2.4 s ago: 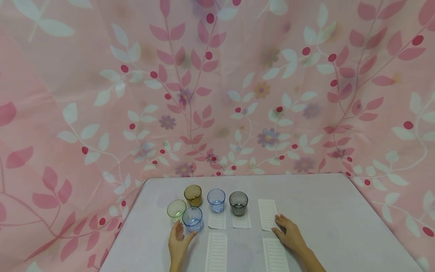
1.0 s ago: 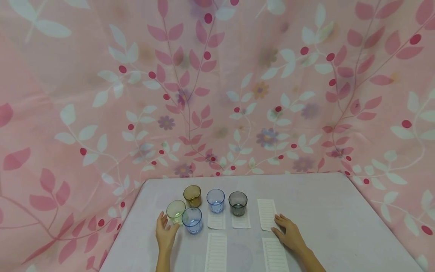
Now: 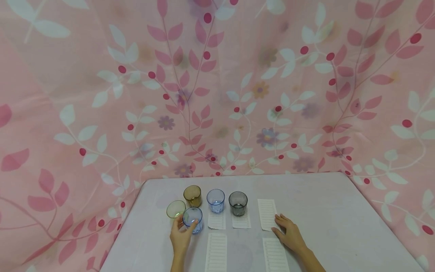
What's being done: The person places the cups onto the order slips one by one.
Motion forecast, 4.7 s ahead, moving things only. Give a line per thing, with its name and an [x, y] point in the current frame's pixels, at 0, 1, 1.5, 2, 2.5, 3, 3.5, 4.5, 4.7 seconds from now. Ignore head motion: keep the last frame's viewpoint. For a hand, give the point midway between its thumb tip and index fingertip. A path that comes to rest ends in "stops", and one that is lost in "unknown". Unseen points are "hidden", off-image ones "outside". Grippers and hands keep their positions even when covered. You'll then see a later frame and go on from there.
blue glass cup: [193, 220] [193, 218] [192, 216] [195, 210] [200, 203] [209, 198] [219, 194] [238, 192] [243, 192]
left hand: [187, 219] [190, 221] [190, 219] [192, 212] [197, 205] [206, 200] [217, 196] [236, 192] [241, 192]

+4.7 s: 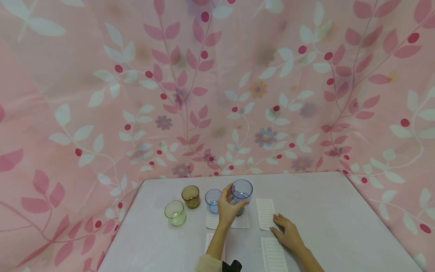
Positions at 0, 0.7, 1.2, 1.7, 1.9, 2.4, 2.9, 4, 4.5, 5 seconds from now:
blue glass cup: [241, 192] [254, 192] [262, 193] [268, 194] [268, 196] [266, 201] [269, 204] stops
left hand: [239, 192] [251, 192] [260, 193] [266, 195] [266, 196] [265, 201] [267, 204] [266, 206] [264, 202] [248, 203]

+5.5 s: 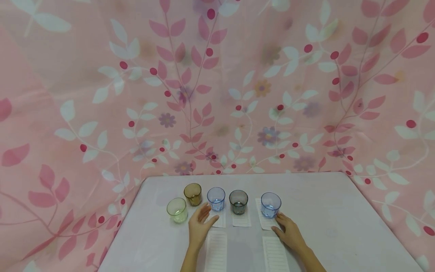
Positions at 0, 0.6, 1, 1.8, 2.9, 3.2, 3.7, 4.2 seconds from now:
left hand: [211, 211] [162, 228] [154, 230] [169, 225] [175, 224] stops
right hand: [273, 224] [274, 225] [269, 229] [213, 254] [215, 270] [216, 269] stops

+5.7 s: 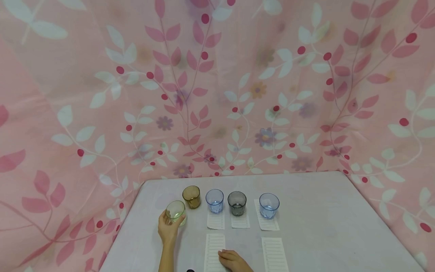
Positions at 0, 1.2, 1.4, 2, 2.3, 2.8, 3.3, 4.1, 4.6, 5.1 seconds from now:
green glass cup: [176, 212] [185, 221] [189, 222] [199, 228] [203, 229] [207, 231] [211, 234] stops
left hand: [172, 214] [182, 223] [185, 225] [195, 229] [199, 231] [203, 232] [207, 235] unknown

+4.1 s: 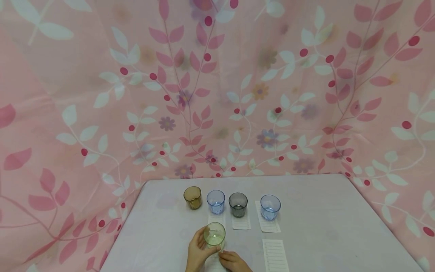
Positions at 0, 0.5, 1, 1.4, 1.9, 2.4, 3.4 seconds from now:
right hand: [218, 269] [219, 269] [218, 269] [220, 269] [243, 269] [251, 271] outside

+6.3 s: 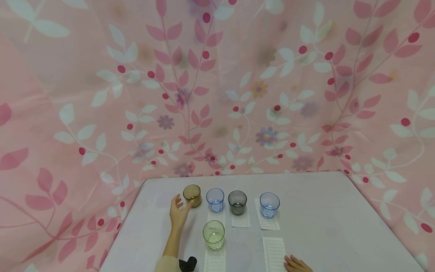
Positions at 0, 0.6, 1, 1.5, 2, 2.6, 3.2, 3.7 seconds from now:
amber glass cup: [192, 196] [193, 196] [193, 196] [190, 195] [189, 192] [195, 186] [201, 186] [209, 185]
left hand: [184, 199] [189, 194] [189, 195] [187, 195] [186, 190] [192, 185] [199, 184] [206, 183]

